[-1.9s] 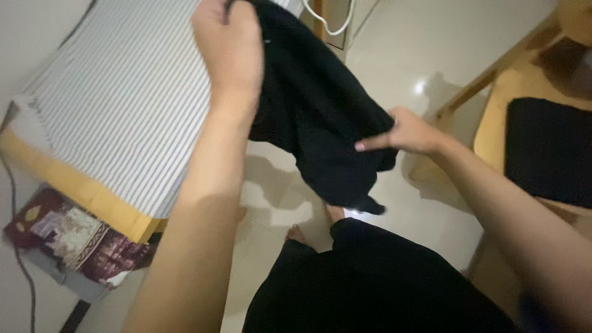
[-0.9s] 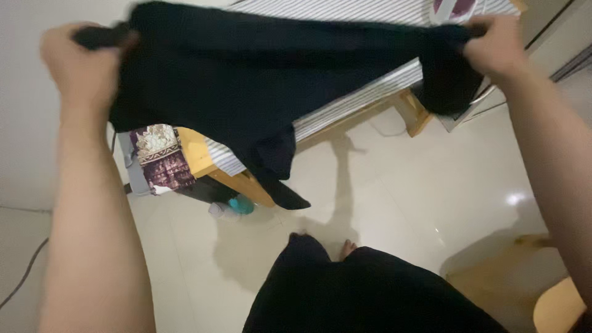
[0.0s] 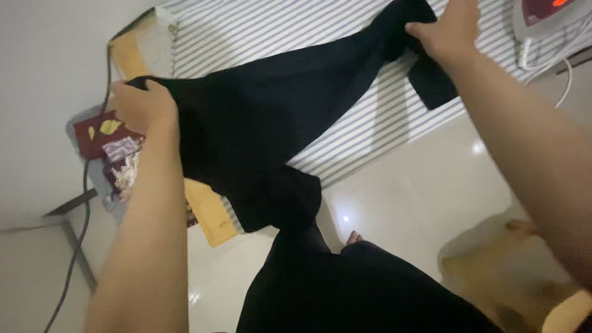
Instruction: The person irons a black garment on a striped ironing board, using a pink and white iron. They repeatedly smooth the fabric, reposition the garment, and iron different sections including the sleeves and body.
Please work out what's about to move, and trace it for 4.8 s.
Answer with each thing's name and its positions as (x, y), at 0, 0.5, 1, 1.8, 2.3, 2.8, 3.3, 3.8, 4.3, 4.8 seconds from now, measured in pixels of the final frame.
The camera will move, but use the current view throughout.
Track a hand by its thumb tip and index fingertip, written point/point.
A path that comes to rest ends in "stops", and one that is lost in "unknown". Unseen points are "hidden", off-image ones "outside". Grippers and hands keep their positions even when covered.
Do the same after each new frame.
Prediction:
black trousers: (273, 116) (287, 111) (334, 90) (332, 100) (326, 102) (325, 108) (340, 130) (336, 114) (346, 111) (335, 109)
left hand: (148, 83)/(121, 82) (371, 112)/(367, 80) (347, 128)/(352, 111) (392, 134)/(397, 115) (373, 144)/(364, 121) (383, 133)/(368, 130) (372, 72)/(356, 61) (362, 17)/(350, 24) (374, 43)/(360, 43) (332, 56)/(321, 58)
right hand: (418, 27)/(449, 1) (486, 83)/(482, 91) unknown

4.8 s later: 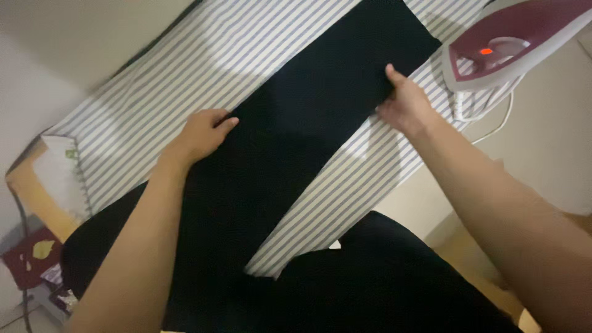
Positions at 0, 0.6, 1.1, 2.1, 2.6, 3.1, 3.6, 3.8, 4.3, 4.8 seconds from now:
black trousers: (254, 166) (268, 84) (290, 93) (268, 128) (251, 130) (249, 129) (236, 154) (240, 191) (236, 195) (250, 219)
striped ironing board cover: (254, 74) (254, 74) (254, 74) (254, 74) (254, 74) (254, 74) (254, 74) (254, 74) (254, 74) (325, 195)
left hand: (235, 118)/(228, 120) outside (287, 18)/(276, 20) (249, 95)/(235, 101) (165, 118)/(155, 129) (131, 161)/(109, 155) (96, 224)/(87, 214) (128, 231)/(126, 206) (226, 292)/(206, 277) (226, 300)/(218, 302)
right hand: (390, 68)/(381, 74) outside outside (381, 6)/outside (288, 140)/(292, 107) (249, 200)/(219, 185) (260, 234)/(216, 206) (204, 287)/(210, 235) (238, 200)/(244, 190) (244, 212)/(255, 175)

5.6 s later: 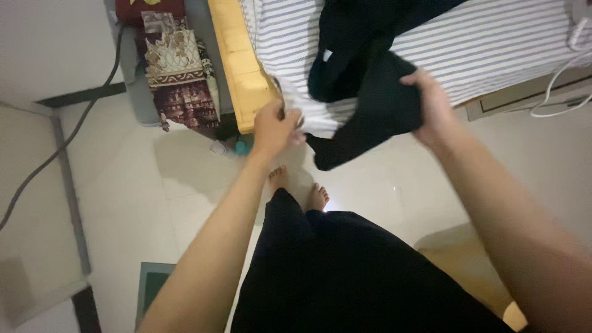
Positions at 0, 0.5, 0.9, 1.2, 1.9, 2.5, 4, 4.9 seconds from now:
black trousers: (370, 42) (377, 33) (403, 31) (412, 47) (404, 61) (357, 46) (317, 11) (328, 29)
striped ironing board cover: (444, 46) (448, 55) (453, 77) (456, 95) outside stops
left hand: (297, 113)/(289, 118) (274, 87)/(261, 81) (312, 33)/(316, 16) (309, 9)/outside (385, 55)/(413, 19) outside (287, 65)/(296, 59) outside/(256, 5)
right hand: (403, 83)/(400, 80) (399, 102)/(420, 91) (376, 82)/(396, 103) (389, 67)/(420, 85) (330, 89)/(335, 51) (329, 131)/(368, 107) (419, 111)/(407, 115) (399, 18)/(402, 31)

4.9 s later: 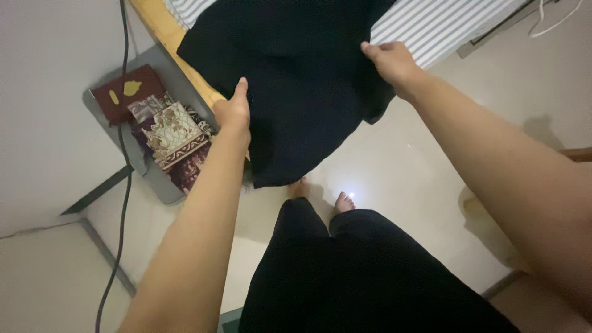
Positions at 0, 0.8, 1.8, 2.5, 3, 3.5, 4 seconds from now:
black trousers: (301, 69) (312, 48) outside stops
left hand: (242, 83)/(226, 100) (235, 78)/(223, 80) outside outside outside outside outside
right hand: (365, 50)/(374, 53) (358, 69)/(380, 79) outside outside outside outside outside

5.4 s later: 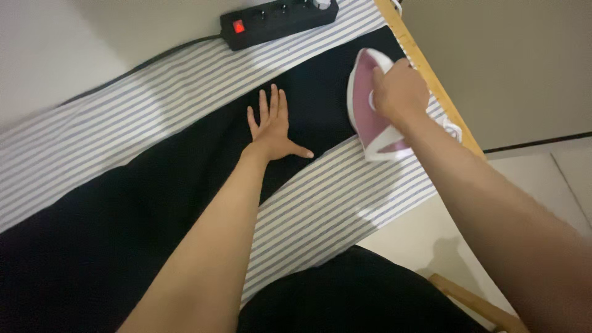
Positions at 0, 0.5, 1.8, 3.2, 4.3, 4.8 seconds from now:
black trousers: (190, 180) (190, 180) (190, 180) (190, 180) (166, 193) (166, 209)
pink and white iron: (379, 104) (370, 80) (396, 99) (386, 96) (350, 104) (246, 150)
left hand: (309, 163)/(279, 91) (308, 166)/(281, 92) (305, 167)/(280, 93) (287, 186)/(249, 122) (140, 127)/(142, 133) (151, 131)/(151, 135)
right hand: (374, 70)/(397, 73) (376, 59)/(388, 51) (397, 66)/(410, 79) (379, 70)/(398, 65) (339, 79)/(348, 72) (220, 139)/(235, 125)

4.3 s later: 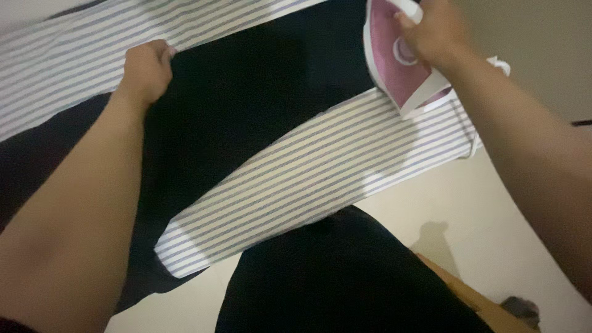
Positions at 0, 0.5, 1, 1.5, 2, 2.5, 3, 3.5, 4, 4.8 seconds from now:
black trousers: (194, 125) (197, 138) (188, 134) (184, 137) (176, 131) stops
pink and white iron: (402, 54) (288, 87) (381, 46) (277, 75) (346, 52) (398, 39) (315, 102) (376, 76) (365, 81) (344, 87)
left hand: (172, 51)/(172, 60) (184, 57)/(183, 62) (181, 60)/(179, 70) (180, 59)/(181, 57) (232, 119)/(219, 101) (268, 156)/(254, 136) (234, 165)/(237, 162) (228, 158)/(230, 159) (238, 163)/(231, 154) (236, 141)/(233, 135)
right hand: (398, 21)/(407, 17) (264, 69)/(279, 57) (367, 37)/(375, 15) (256, 66)/(268, 50) (333, 45)/(336, 23) (403, 33)/(399, 14) (303, 105)/(300, 83) (365, 57)/(386, 46) (352, 58)/(368, 46) (323, 64)/(341, 57)

